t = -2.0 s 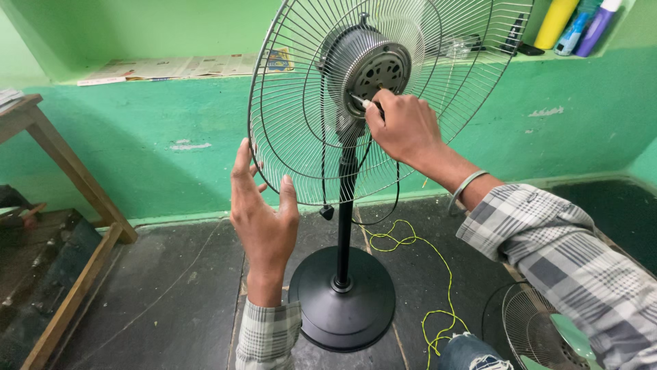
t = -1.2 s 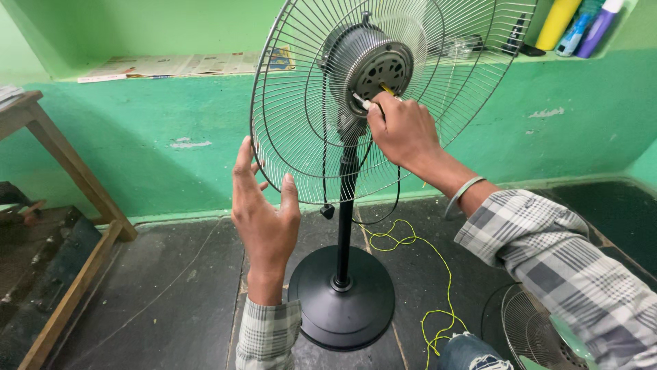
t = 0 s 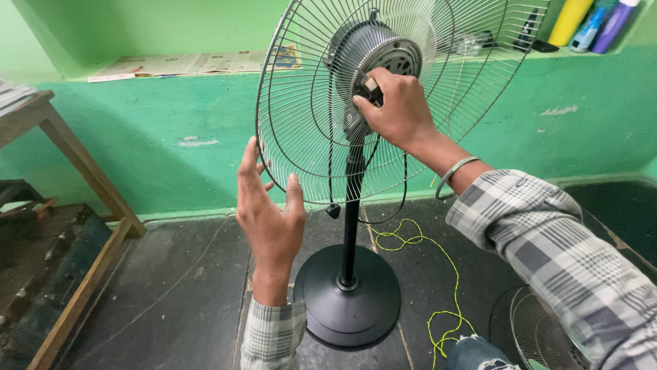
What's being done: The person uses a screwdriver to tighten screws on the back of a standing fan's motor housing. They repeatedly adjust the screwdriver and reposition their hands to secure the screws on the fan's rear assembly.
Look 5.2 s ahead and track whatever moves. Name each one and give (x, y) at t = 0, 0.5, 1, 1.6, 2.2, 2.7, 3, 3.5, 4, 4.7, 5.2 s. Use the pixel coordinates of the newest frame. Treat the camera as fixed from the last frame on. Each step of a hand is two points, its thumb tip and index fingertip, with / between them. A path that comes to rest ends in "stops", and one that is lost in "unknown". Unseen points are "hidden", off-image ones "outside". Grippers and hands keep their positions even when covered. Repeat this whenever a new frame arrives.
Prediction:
left hand: (293, 177)/(250, 138) (293, 176)/(252, 137) (294, 178)/(257, 139) (294, 178)/(257, 140) (295, 178)/(258, 139) (296, 178)/(259, 139) (295, 179)/(259, 141) (295, 180)/(260, 141) stops
right hand: (356, 98)/(367, 85) (355, 88)/(368, 92) (356, 91)/(374, 97) (355, 89)/(368, 91) (356, 89)/(366, 91) (354, 86)/(368, 92) (356, 92)/(370, 91) (357, 84)/(375, 102) (356, 92)/(368, 93) (357, 86)/(367, 92) (356, 99)/(372, 97)

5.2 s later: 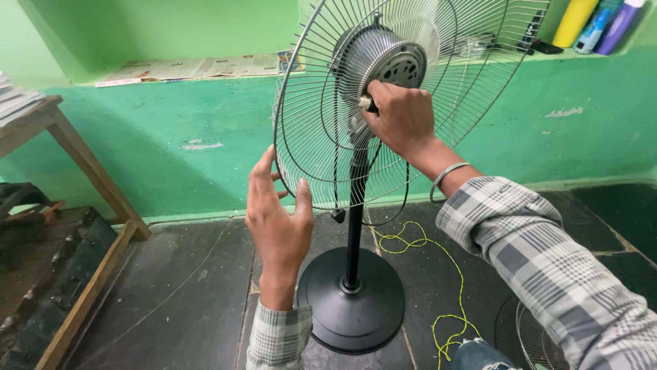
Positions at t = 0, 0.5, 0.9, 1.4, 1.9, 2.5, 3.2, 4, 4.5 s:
black-handled screwdriver: (370, 104) (373, 108) (372, 98) (365, 114) (375, 98) (370, 100) (381, 189) (388, 231) (405, 204)
fan head with wire grille: (394, 76) (392, 76) (394, 75) (394, 78) (394, 76) (395, 75) (385, 44) (225, 51) (225, 51)
left hand: (302, 182)/(271, 147) (301, 182)/(269, 147) (302, 182)/(269, 147) (303, 184)/(270, 146) (303, 183)/(269, 147) (304, 185)/(270, 148) (296, 185)/(258, 152) (244, 223)/(233, 192) (234, 221)/(221, 193)
right hand: (361, 104)/(377, 102) (364, 104)/(373, 95) (363, 100)/(377, 103) (366, 113)/(372, 106) (363, 96)/(378, 100) (363, 96)/(375, 98) (373, 190)/(378, 182) (388, 235)/(390, 231) (400, 211)/(405, 205)

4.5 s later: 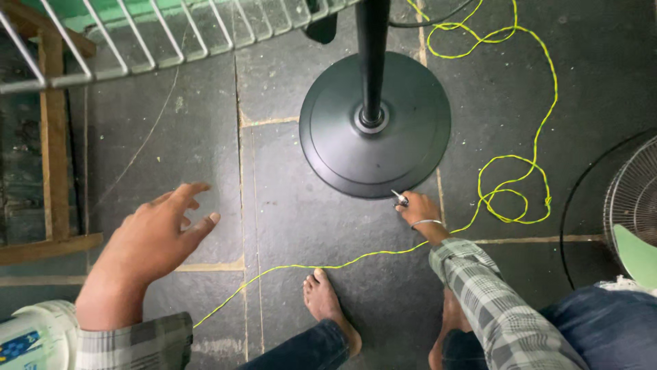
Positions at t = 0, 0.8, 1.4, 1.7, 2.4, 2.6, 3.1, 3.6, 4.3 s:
black-handled screwdriver: (402, 200) (445, 213) (423, 213) (429, 195) (348, 167) (360, 169) (373, 174) (410, 238) (402, 221)
left hand: (216, 219)/(204, 189) (231, 253)/(216, 239) (283, 301)/(271, 297) (268, 295)/(257, 294) (321, 170)/(317, 159) (330, 206)/(328, 201) (333, 230)/(335, 233) (317, 216)/(317, 216) (255, 200)/(226, 174)
right hand: (397, 208)/(403, 202) (438, 217)/(443, 214) (411, 216)/(418, 214) (422, 202)/(419, 192) (333, 174)/(330, 157) (345, 175)/(350, 164) (360, 181)/(363, 170) (402, 249)/(408, 242) (399, 228)/(398, 221)

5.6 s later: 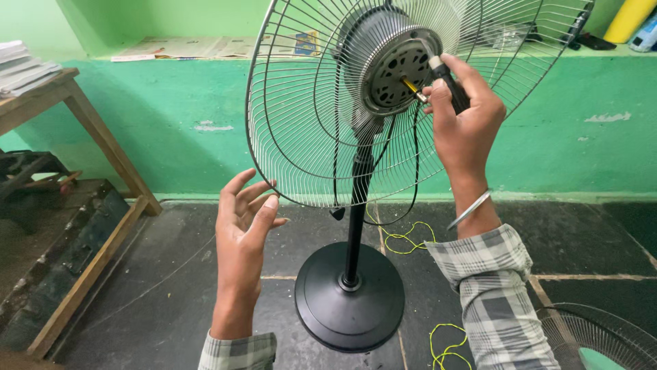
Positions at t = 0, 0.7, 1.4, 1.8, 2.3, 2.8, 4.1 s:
black-handled screwdriver: (446, 78) (442, 68) (442, 68) (443, 71) (431, 72) (437, 65) (444, 49)
fan head with wire grille: (400, 71) (399, 68) (401, 69) (403, 73) (397, 74) (393, 72) (383, 73)
left hand: (272, 198)/(252, 168) (271, 196)/(266, 175) (274, 195)/(270, 180) (274, 192)/(271, 179) (267, 187)/(267, 179) (264, 179)/(263, 175) (266, 176)/(263, 176)
right hand: (438, 80)/(442, 55) (436, 71)/(440, 48) (436, 72)/(439, 49) (438, 77)/(443, 55) (427, 77)/(427, 54) (434, 69)/(433, 49) (443, 57)/(439, 44)

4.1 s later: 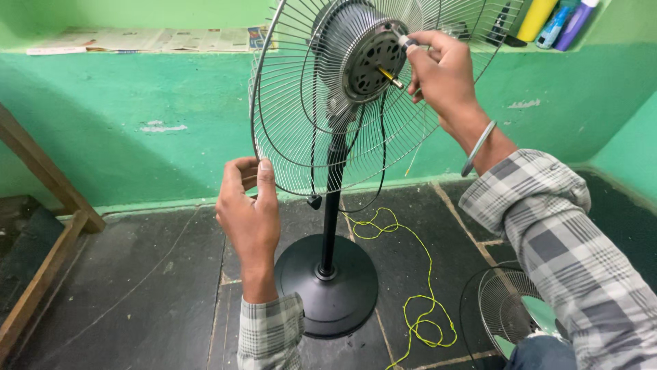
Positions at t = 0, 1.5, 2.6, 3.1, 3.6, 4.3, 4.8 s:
left hand: (265, 160)/(257, 163) (272, 172)/(235, 131) (275, 170)/(237, 130) (277, 171)/(236, 129) (275, 170)/(237, 129) (266, 161)/(235, 123) (267, 162)/(235, 122)
right hand: (411, 52)/(406, 41) (401, 47)/(427, 39) (398, 40)/(427, 59) (400, 37)/(422, 52) (394, 41)/(417, 47) (397, 35)/(418, 66) (397, 30)/(420, 57)

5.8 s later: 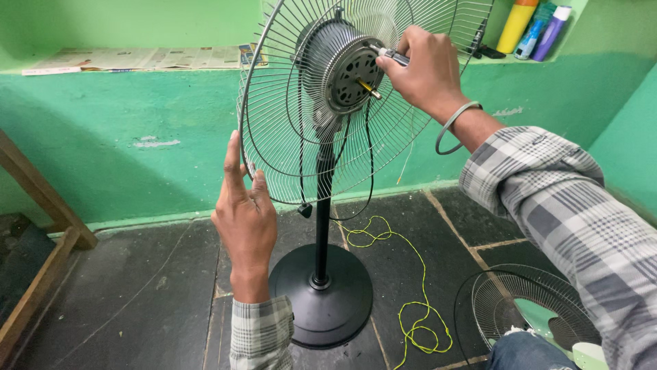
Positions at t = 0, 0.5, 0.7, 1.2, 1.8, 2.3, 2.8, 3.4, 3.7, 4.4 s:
right hand: (379, 57)/(402, 59) (378, 57)/(407, 61) (384, 45)/(397, 75) (378, 56)/(402, 64) (379, 56)/(410, 71) (381, 48)/(406, 70) (383, 53)/(405, 71) (383, 61)/(408, 62) (388, 51)/(410, 78) (376, 53)/(400, 62)

